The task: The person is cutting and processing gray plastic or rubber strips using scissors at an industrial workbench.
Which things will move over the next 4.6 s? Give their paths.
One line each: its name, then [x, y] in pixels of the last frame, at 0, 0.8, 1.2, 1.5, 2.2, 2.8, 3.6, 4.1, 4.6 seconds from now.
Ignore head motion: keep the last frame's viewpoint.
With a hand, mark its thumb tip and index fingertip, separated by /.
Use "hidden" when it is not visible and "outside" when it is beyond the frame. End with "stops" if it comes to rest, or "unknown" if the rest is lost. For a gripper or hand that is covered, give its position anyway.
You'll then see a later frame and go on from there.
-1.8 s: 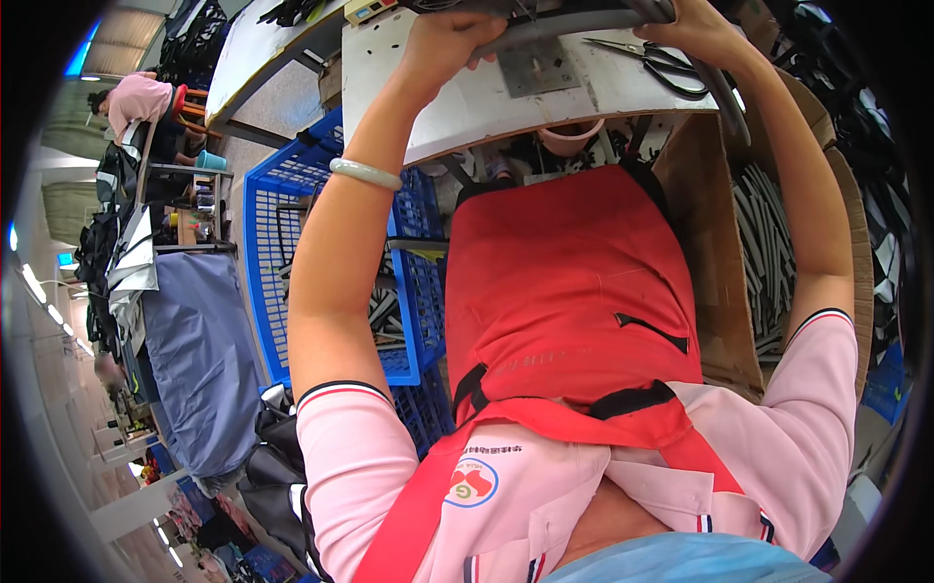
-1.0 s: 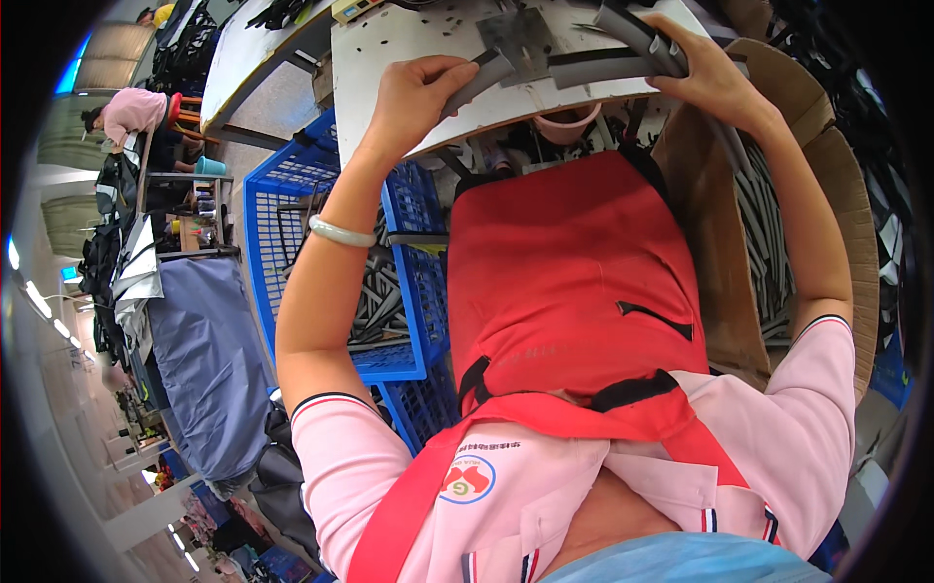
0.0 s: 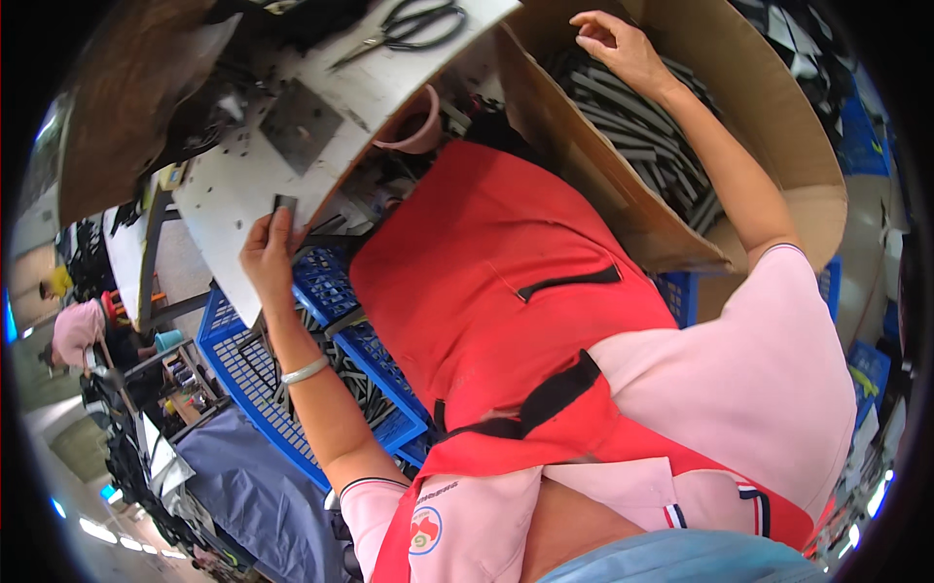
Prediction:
black-handled scissors: [391, 34] [369, 191] [373, 212] [381, 214] [352, 70] stops
long gray and black strip: [283, 219] [335, 224] [349, 226] [353, 228] [390, 275] [368, 206] [296, 97] [269, 105] [347, 281]
left hand: [282, 208]/[289, 212] [328, 220]/[328, 197] [341, 219]/[340, 194] [346, 221]/[349, 196] [398, 177]/[390, 164] [343, 230]/[358, 228] [270, 122]/[276, 120] [245, 117]/[255, 109] [329, 135]/[344, 139]
right hand: [582, 48]/[578, 27] [439, 206]/[419, 150] [441, 217]/[425, 160] [449, 220]/[441, 171] [425, 249]/[405, 240] [412, 166]/[381, 149] [343, 60]/[317, 36] [320, 49]/[312, 25] [366, 233]/[356, 224]

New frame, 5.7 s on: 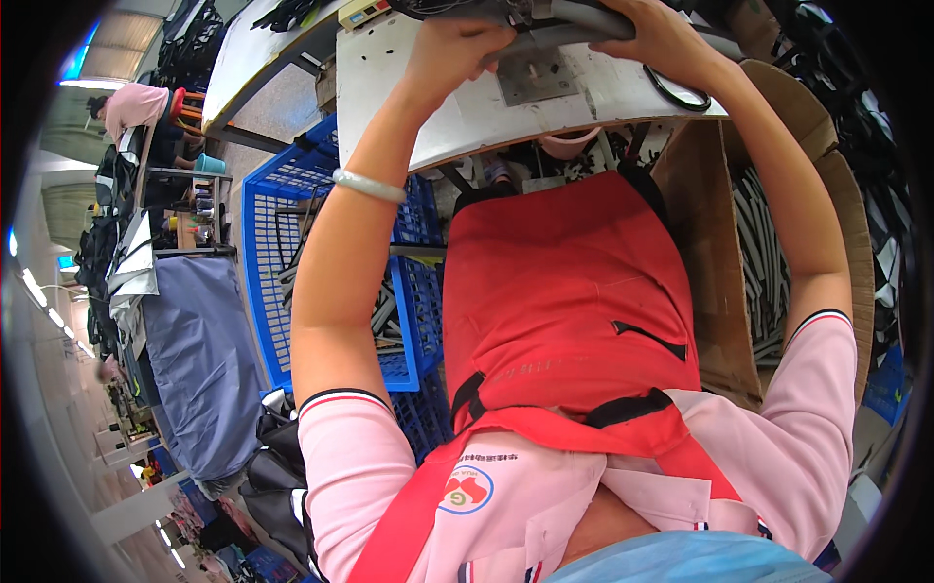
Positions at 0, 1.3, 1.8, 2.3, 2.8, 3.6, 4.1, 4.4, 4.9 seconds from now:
long gray and black strip: [518, 42] [520, 58] [507, 48] [438, 108] [475, 173] [519, 50] [493, 37] stops
bundle of gray strips: [620, 26] [636, 38] [625, 26] [613, 56] [609, 104] [660, 43] [662, 29] [672, 36] [679, 37]
left hand: [511, 35]/[511, 40] [502, 56]/[496, 59] [484, 45]/[482, 47] [460, 60]/[461, 64] [500, 146]/[498, 156] [497, 51]/[496, 50] [494, 27]/[497, 30] [487, 31]/[491, 35] [485, 31]/[489, 35]
right hand: [596, 47]/[609, 13] [627, 62]/[624, 10] [612, 54]/outside [615, 83]/[608, 42] [607, 126]/[592, 88] [640, 60]/[645, 3] [624, 40]/outside [632, 44]/outside [635, 42]/outside

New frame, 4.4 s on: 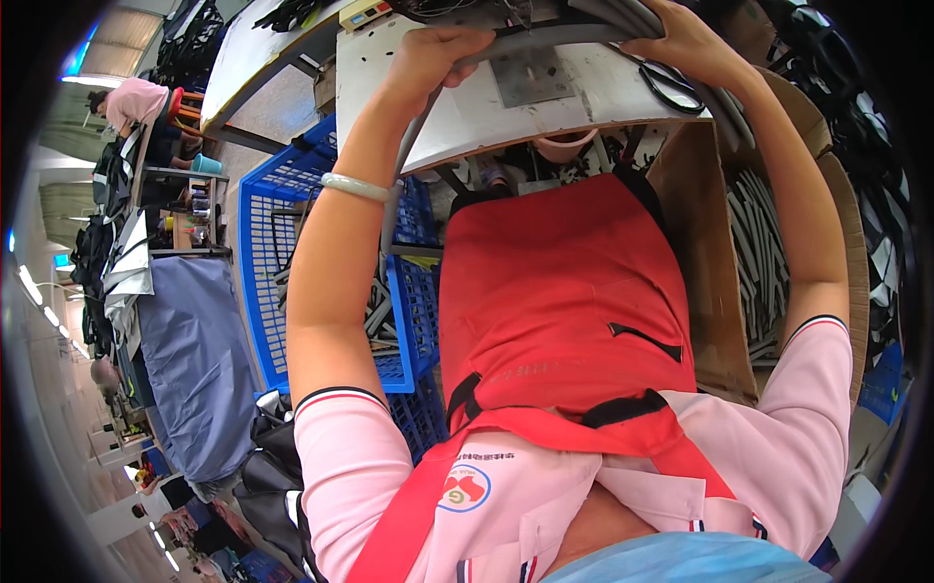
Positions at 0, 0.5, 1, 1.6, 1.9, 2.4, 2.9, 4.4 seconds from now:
long gray and black strip: [504, 42] [500, 41] [475, 142] [571, 150] [494, 182] [526, 59] [509, 33] [495, 65]
bundle of gray strips: [668, 41] [674, 41] [601, 159] [594, 186] [631, 104] [675, 71] [680, 69] [694, 84]
left hand: [488, 35]/[492, 39] [486, 35]/[490, 39] [492, 99]/[488, 96] [569, 133]/[565, 129] [518, 157]/[517, 171] [513, 58]/[508, 57] [506, 32]/[506, 33] [481, 60]/[480, 63]
right hand: [629, 49]/outside [632, 47]/outside [602, 166]/[590, 138] [518, 218]/[509, 204] [628, 127]/[612, 87] [644, 70]/[635, 45] [630, 41]/[639, 32] [659, 68]/[666, 57]

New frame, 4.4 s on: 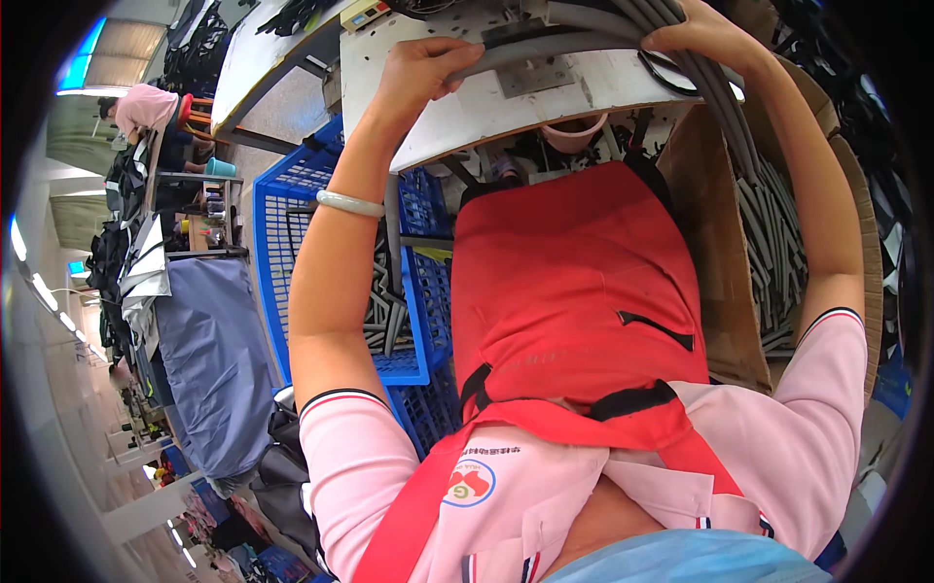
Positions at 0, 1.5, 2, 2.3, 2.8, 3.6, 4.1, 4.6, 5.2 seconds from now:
long gray and black strip: [496, 54] [418, 104] [412, 105] [417, 101] [482, 113] [517, 267] [542, 143] [534, 50] [504, 37]
bundle of gray strips: [698, 66] [800, 195] [786, 218] [773, 211] hidden hidden hidden hidden hidden
left hand: [482, 49]/[482, 53] [411, 101]/[412, 109] [406, 104]/[397, 108] [409, 101]/[402, 105] [485, 132]/[483, 127] [571, 261]/[572, 263] [539, 137]/[533, 148] [528, 44]/[524, 46] [516, 20]/[520, 24]
right hand: [659, 50]/[667, 40] [801, 126]/[804, 117] [776, 234]/[794, 216] [763, 240]/[776, 217] [716, 179]/[713, 149] [635, 296]/[610, 263] [636, 130]/[621, 98] [612, 46]/[603, 9] [595, 20]/[598, 3]

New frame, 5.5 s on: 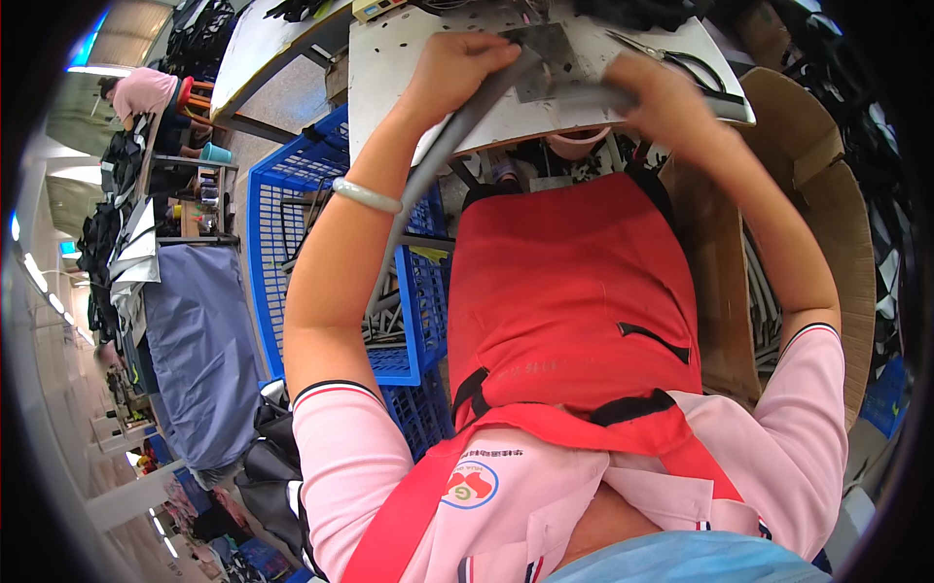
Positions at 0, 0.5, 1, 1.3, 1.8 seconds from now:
long gray and black strip: [464, 120] [491, 203] [537, 82] [542, 57] [509, 38]
short gray strip: [620, 98] [665, 161] [653, 56] [651, 39] [631, 16]
left hand: [510, 45]/[506, 43] [550, 131]/[548, 139] [536, 76]/[535, 80] [543, 48]/[540, 46] [520, 24]/[528, 29]
right hand: [615, 114]/[605, 81] [565, 176]/[547, 157] [652, 83]/[649, 36] [645, 65]/[648, 26] [626, 36]/[634, 4]

